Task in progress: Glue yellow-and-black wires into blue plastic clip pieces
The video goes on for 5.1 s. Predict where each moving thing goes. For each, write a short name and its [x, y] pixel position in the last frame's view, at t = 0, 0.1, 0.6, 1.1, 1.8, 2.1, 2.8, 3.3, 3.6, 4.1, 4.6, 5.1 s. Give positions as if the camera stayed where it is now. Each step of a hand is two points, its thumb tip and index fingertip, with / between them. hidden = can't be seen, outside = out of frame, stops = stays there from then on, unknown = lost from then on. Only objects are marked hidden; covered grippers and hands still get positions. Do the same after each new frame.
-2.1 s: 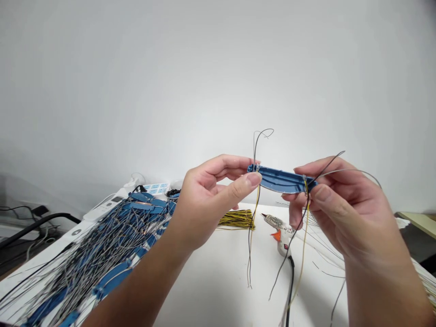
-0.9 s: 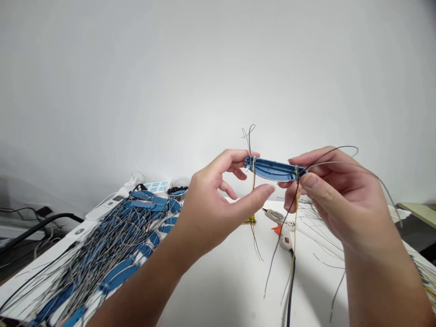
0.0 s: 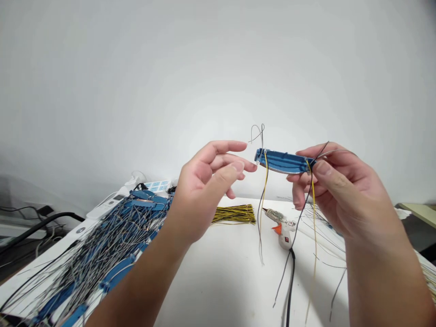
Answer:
left hand: [243, 162]/[245, 149] [243, 159]/[243, 149] [246, 155]/[234, 141] [246, 144]/[240, 134] [252, 155]/[241, 150] [255, 161]/[246, 155] [256, 160]/[244, 151] [229, 172]/[231, 167] [239, 167]/[229, 180] [246, 150]/[240, 178] [258, 162]/[250, 169] [262, 173]/[258, 161]
right hand: [311, 161]/[301, 158] [311, 162]/[301, 158] [306, 166]/[298, 161] [301, 168]/[295, 161] [302, 166]/[297, 159] [300, 166]/[297, 159] [297, 167]/[297, 160] [299, 163]/[298, 157] [300, 161]/[299, 156] [303, 163]/[300, 157] [300, 171]/[296, 164] [304, 175]/[298, 167]

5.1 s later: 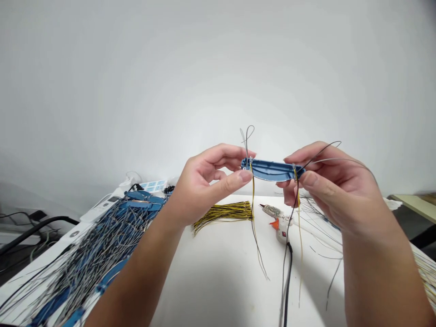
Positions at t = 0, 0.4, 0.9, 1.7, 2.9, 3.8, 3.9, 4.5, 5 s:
blue plastic clip with yellow, black and grey wires: [272, 170] [260, 175] [247, 188] [247, 186] [247, 188] [247, 188] [247, 188] [249, 186] [250, 185]
left hand: [253, 173]/[249, 160] [239, 164]/[230, 167] [261, 187]/[270, 185] [255, 176]/[257, 180] [260, 181]/[261, 184] [261, 183]/[269, 184] [262, 183]/[267, 185] [254, 176]/[254, 178] [259, 178]/[260, 178]
right hand: [294, 174]/[289, 165] [280, 182]/[276, 169] [265, 204]/[262, 187] [267, 194]/[260, 179] [266, 196]/[262, 183] [266, 198]/[262, 184] [264, 198]/[261, 185] [267, 194]/[263, 180] [269, 194]/[264, 180]

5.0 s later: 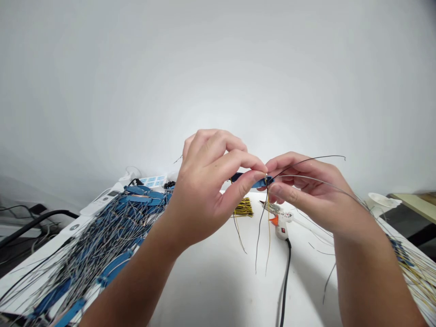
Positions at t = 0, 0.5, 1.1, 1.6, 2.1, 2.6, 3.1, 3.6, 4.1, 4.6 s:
blue plastic clip with yellow, black and grey wires: [249, 180] [251, 179] [253, 176] [254, 182] [256, 171] [298, 134] [282, 145] [280, 146] [275, 151] [276, 151]
left hand: [259, 173]/[260, 174] [263, 179]/[268, 181] [263, 179]/[267, 177] [266, 184]/[269, 187] [223, 150]/[221, 167] [226, 167]/[219, 166] [242, 154]/[250, 155] [233, 168]/[230, 169] [218, 177]/[216, 181] [242, 160]/[241, 174]
right hand: [269, 189]/[264, 175] [271, 186]/[267, 174] [272, 185]/[268, 171] [271, 189]/[267, 176] [275, 175]/[272, 165] [313, 135]/[314, 135] [295, 150]/[295, 144] [291, 152]/[292, 147] [288, 157]/[286, 152] [287, 156]/[286, 151]

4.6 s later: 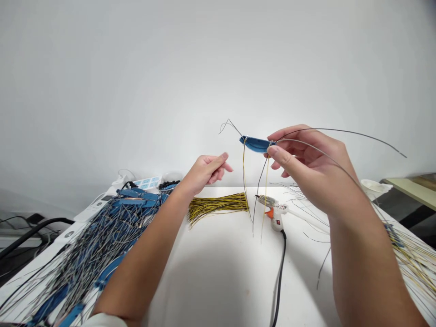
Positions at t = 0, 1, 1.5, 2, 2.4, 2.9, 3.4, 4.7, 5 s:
blue plastic clip with yellow, black and grey wires: [257, 144] [251, 156] [254, 159] [258, 155] [263, 145] [276, 131] [272, 134] [263, 140] [262, 145]
left hand: [230, 156]/[231, 170] [235, 162]/[234, 143] [223, 160]/[237, 147] [233, 167]/[232, 170] [233, 162]/[233, 170] [213, 168]/[210, 172] [206, 154]/[219, 166] [233, 182]/[239, 165] [221, 158]/[222, 158]
right hand: [267, 149]/[268, 144] [273, 157]/[267, 148] [276, 157]/[271, 150] [278, 152]/[272, 145] [284, 141]/[279, 136] [298, 129]/[293, 126] [293, 129]/[288, 129] [282, 141]/[280, 134] [283, 147]/[279, 138]

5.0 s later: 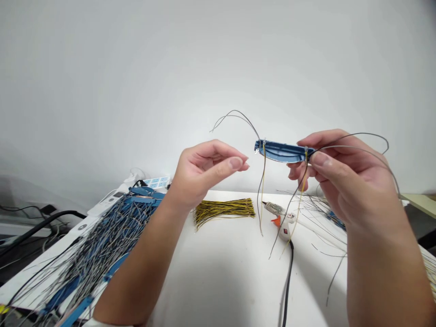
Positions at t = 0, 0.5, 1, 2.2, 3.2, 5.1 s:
blue plastic clip with yellow, black and grey wires: [284, 153] [287, 160] [284, 162] [247, 216] [248, 216] hidden
left hand: [244, 163]/[244, 163] [257, 176]/[255, 175] [255, 176]/[253, 177] [245, 234]/[243, 236] [239, 225]/[239, 228] [214, 156]/[237, 158]
right hand: [306, 155]/[302, 146] [307, 164]/[303, 151] [304, 163]/[300, 154] [253, 225]/[252, 223] [278, 178]/[281, 180] [283, 207]/[237, 192]

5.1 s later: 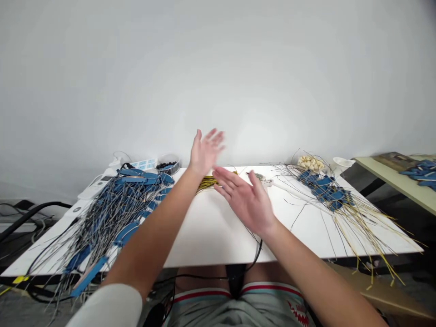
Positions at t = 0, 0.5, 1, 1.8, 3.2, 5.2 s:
blue plastic clip with yellow, black and grey wires: hidden hidden [227, 188] [228, 188] [380, 154] hidden
left hand: [198, 132]/[220, 133] [196, 161]/[248, 164] unknown
right hand: [255, 167]/[221, 160] [265, 153]/[241, 145] unknown

